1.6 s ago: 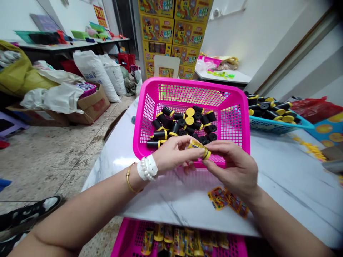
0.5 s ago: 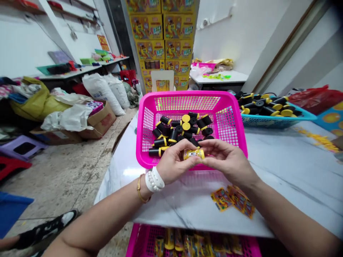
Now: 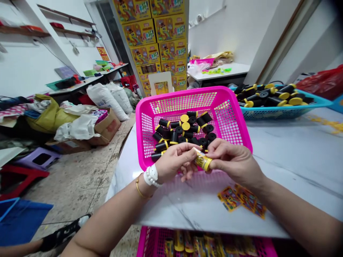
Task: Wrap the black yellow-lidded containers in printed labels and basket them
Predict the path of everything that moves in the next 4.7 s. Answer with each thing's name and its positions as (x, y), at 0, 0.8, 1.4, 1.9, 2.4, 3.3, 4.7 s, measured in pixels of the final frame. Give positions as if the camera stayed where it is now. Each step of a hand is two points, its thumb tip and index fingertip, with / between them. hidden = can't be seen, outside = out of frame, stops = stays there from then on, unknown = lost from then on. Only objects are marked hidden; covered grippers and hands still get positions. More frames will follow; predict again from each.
yellow printed label sleeve: (229, 199) (229, 199) (229, 199) (224, 195) (200, 170) (201, 147) (195, 155)
left hand: (202, 152)/(199, 156) (203, 150)/(197, 165) (207, 150)/(201, 157) (220, 171)/(211, 177) (206, 163)/(200, 170) (198, 151)/(202, 155) (195, 152)/(195, 153)
right hand: (208, 165)/(212, 159) (210, 170)/(204, 157) (225, 243)/(207, 223) (227, 195)/(222, 198) (202, 162)/(203, 163) (207, 147)/(206, 156) (198, 159)/(192, 156)

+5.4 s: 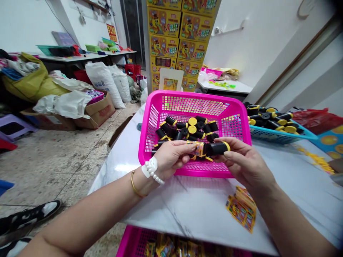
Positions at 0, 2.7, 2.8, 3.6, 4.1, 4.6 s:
yellow printed label sleeve: (197, 149) hidden (190, 157) (200, 157) (199, 155) (202, 153)
black container with yellow lid: (218, 148) hidden (202, 161) (203, 159) (201, 156) (202, 153)

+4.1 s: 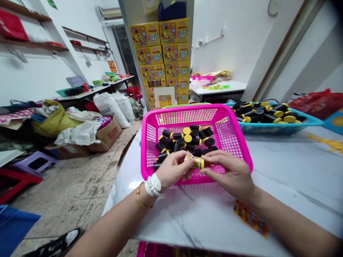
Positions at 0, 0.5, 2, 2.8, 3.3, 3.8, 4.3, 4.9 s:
yellow printed label sleeve: (193, 162) (194, 160) (205, 173) (202, 187) hidden hidden hidden hidden
black container with yellow lid: (196, 163) (196, 160) (206, 174) (203, 189) hidden hidden hidden hidden
yellow printed label sleeve: hidden hidden hidden hidden (243, 209) (243, 198) (221, 183) (224, 183)
pink plastic basket of black containers: (194, 142) (194, 142) (194, 142) (194, 142) (185, 139) (186, 147) stops
left hand: (200, 156)/(196, 162) (204, 170)/(200, 151) (202, 159)/(201, 177) (211, 167)/(207, 185) (208, 181)/(204, 178) (230, 202)/(225, 193) (210, 179)/(209, 177) (218, 188)/(214, 183)
right hand: (202, 167)/(203, 161) (201, 162)/(200, 161) (211, 174)/(208, 166) (210, 200)/(201, 202) (246, 226)/(238, 213) (237, 208)/(229, 204) (219, 182)/(221, 192) (222, 184)/(218, 188)

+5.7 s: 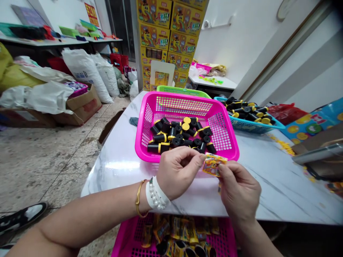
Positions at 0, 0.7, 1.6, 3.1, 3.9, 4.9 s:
yellow printed label sleeve: (214, 165) (209, 166) (192, 140) (191, 139) (192, 138) (191, 146)
black container with yellow lid: hidden hidden (210, 136) (206, 141) (206, 141) (196, 147)
left hand: (205, 156)/(205, 164) (211, 165)/(209, 165) (191, 135)/(189, 139) (191, 133)/(188, 140) (189, 131)/(185, 139) (204, 155)/(199, 146)
right hand: (218, 166)/(219, 172) (209, 173)/(209, 176) (206, 138)/(210, 134) (204, 145)/(213, 137) (201, 145)/(211, 138) (196, 157)/(204, 144)

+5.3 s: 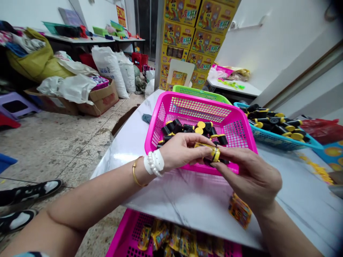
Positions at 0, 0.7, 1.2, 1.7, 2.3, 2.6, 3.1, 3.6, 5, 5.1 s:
yellow printed label sleeve: (205, 150) (208, 150) (214, 156) (212, 158) (209, 148) (208, 151) (213, 156) stops
black container with yellow lid: (209, 152) (211, 152) (216, 158) (213, 160) (210, 150) (211, 152) (215, 157) stops
left hand: (216, 151)/(217, 150) (220, 155)/(214, 155) (223, 154)/(215, 158) (224, 143)/(206, 161) (216, 138)/(207, 151) (220, 151)/(215, 148) (216, 163)/(225, 156) (211, 144)/(208, 146) (215, 163)/(220, 149) (215, 164)/(222, 150)
right hand: (213, 164)/(220, 150) (218, 152)/(218, 155) (222, 160)/(227, 155) (215, 166)/(220, 149) (210, 162)/(219, 145) (212, 163)/(219, 150) (221, 163)/(217, 160) (216, 158)/(213, 157) (219, 163)/(221, 153) (220, 163)/(221, 156)

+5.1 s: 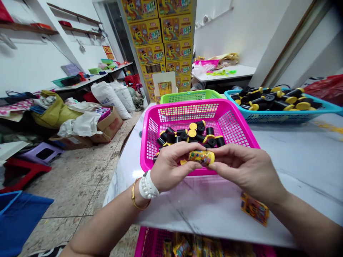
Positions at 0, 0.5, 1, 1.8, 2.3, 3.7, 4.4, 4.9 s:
yellow printed label sleeve: (199, 158) (204, 160) (206, 167) (204, 171) (205, 236) outside outside outside
black container with yellow lid: (202, 158) (207, 161) (207, 168) (205, 172) (208, 240) outside outside outside
left hand: (203, 167)/(207, 152) (206, 158)/(206, 161) (204, 154)/(202, 168) (206, 155)/(203, 173) (207, 224)/(212, 246) outside (208, 250)/outside outside
right hand: (207, 165)/(208, 157) (216, 164)/(211, 160) (211, 169)/(211, 161) (212, 171)/(208, 166) (224, 240)/(213, 235) outside outside/(220, 255) outside

